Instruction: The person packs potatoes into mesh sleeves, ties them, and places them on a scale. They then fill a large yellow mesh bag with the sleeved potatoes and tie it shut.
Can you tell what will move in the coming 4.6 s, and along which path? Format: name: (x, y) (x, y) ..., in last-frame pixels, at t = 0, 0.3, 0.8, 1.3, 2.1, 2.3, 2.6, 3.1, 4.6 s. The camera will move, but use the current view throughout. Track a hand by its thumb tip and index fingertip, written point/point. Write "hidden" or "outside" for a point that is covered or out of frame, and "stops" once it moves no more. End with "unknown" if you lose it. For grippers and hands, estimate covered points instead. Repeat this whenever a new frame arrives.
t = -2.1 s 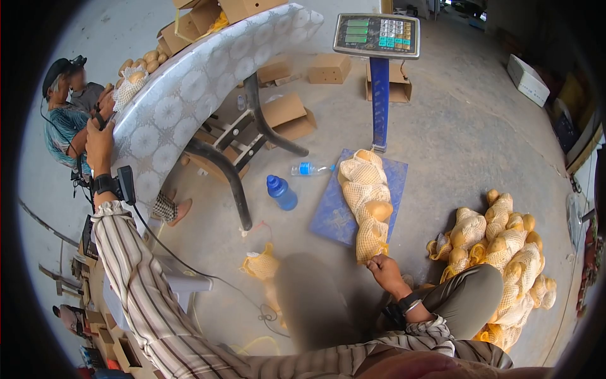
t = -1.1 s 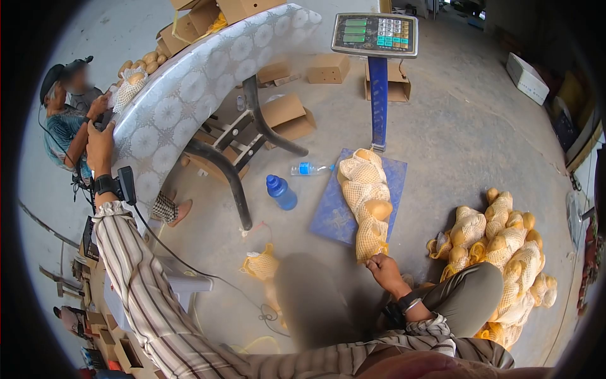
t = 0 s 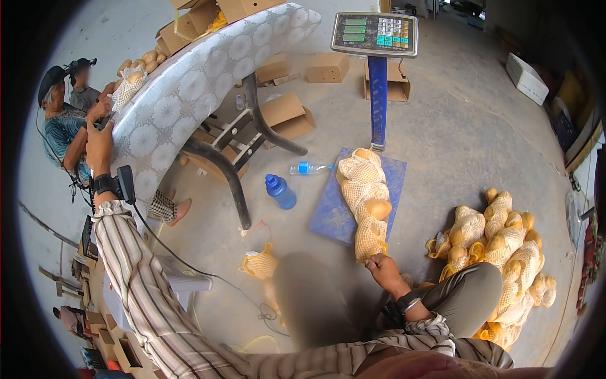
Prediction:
yellow mesh bag of sleeved potatoes: (365, 200) (366, 199) (366, 200) (366, 199) (365, 200) (365, 200) (365, 200) (367, 200) (386, 204)
potato in white foam sleeve: hidden hidden hidden hidden hidden hidden (107, 111) (114, 105) (354, 211)
left hand: (111, 122)/(91, 119) (110, 121)/(90, 120) (109, 121)/(91, 120) (109, 120)/(90, 118) (110, 122)/(101, 120) (109, 121)/(106, 121) (109, 124)/(105, 123) (116, 114)/(108, 97) (354, 221)/(347, 199)

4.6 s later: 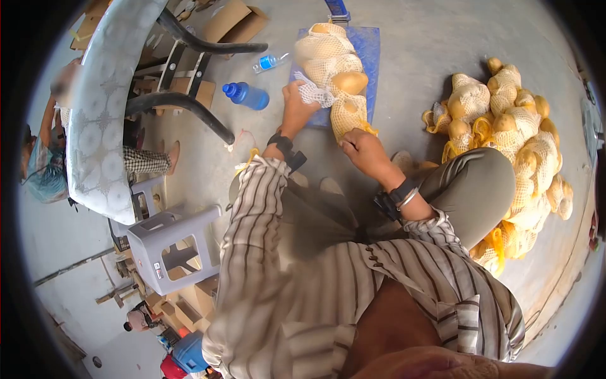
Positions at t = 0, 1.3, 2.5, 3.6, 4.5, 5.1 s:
potato in white foam sleeve: (313, 92) (310, 103) (376, 112) (354, 135) (354, 126) (354, 121)
left hand: (318, 103)/(303, 81) (322, 111)/(296, 89) (379, 147)/(369, 107) (347, 121)/(350, 116) (357, 118)/(359, 117) (331, 108)/(331, 108)
right hand: (344, 143)/(346, 143) (345, 146)/(349, 148) (377, 112)/(377, 105) (351, 133)/(349, 121) (350, 110)/(360, 90) (372, 126)/(377, 118)

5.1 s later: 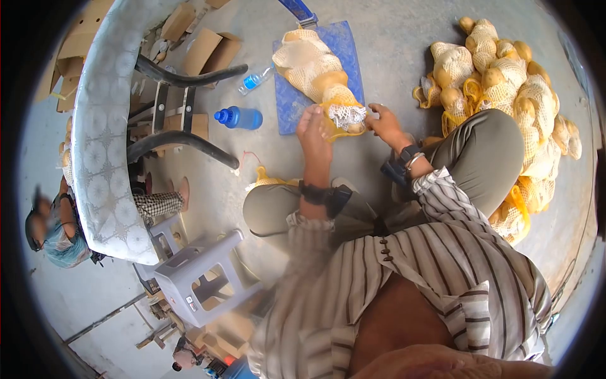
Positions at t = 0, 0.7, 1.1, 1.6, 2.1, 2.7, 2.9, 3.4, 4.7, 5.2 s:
yellow mesh bag of sleeved potatoes: (317, 76) (314, 75) (345, 80) (390, 82) (586, 245) (553, 282) (541, 255) (530, 202) hidden hidden
left hand: (318, 108)/(319, 108) (314, 112)/(314, 110) (341, 123)/(341, 121) (349, 93)/(366, 92) (575, 175)/(577, 169) (554, 247)/(547, 236) (556, 230)/(548, 222) (531, 135)/(538, 141) (191, 322)/(187, 280) (236, 355)/(231, 334)
right hand: (365, 116)/(368, 107) (356, 92)/(359, 100) (339, 124)/(331, 123) (463, 33)/(442, 44) unknown

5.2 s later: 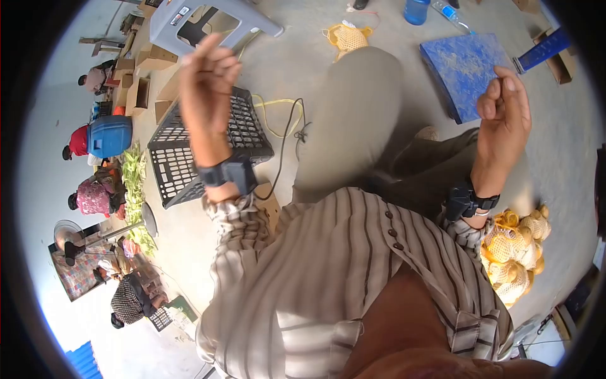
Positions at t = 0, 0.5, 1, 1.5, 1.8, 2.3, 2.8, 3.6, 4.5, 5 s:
yellow mesh bag of sleeved potatoes: (348, 39) (348, 39) (348, 39) (354, 67) (354, 64) (345, 45) (341, 47) (336, 78) (363, 65) (430, 29)
left hand: (182, 58)/(216, 37) (288, 64)/(298, 63) (325, 42)/(321, 40) (337, 31)/(337, 20) (333, 29)/(331, 29) (339, 31)/(341, 40) (345, 80)/(341, 87) (342, 60)/(347, 64) (332, 92)/(338, 107) (372, 30)/(403, 54)
right hand: (509, 81)/(496, 68) (503, 94)/(497, 86) (498, 88)/(492, 82) (496, 85)/(490, 81) (498, 88)/(492, 83) (512, 96)/(505, 88) (332, 96)/(337, 90) (342, 104)/(344, 97) (390, 21)/(390, 39) outside

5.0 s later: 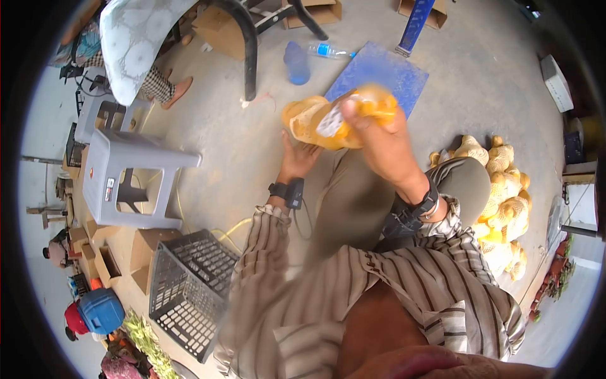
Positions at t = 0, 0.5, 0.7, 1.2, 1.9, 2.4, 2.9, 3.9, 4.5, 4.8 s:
yellow mesh bag of sleeved potatoes: (336, 119) (384, 92) (383, 98) (382, 85) (389, 86) (400, 80) (393, 85) (386, 81) stops
left hand: (280, 129)/(314, 130) (358, 89)/(351, 80) (367, 98)/(351, 77) (368, 85)/(363, 60) (340, 91)/(337, 76) (390, 118)/(399, 98) (388, 115)/(385, 112) (375, 126)/(373, 123) (370, 152)/(373, 145) (369, 160)/(376, 152)
right hand: (336, 110)/(331, 115) (450, 91)/(444, 93) (438, 109)/(430, 114) (393, 104)/(390, 107) (401, 121)/(401, 117) (409, 110)/(402, 109) (413, 122)/(417, 121) (394, 140)/(403, 137) (375, 150)/(373, 149) (373, 152)/(371, 152)

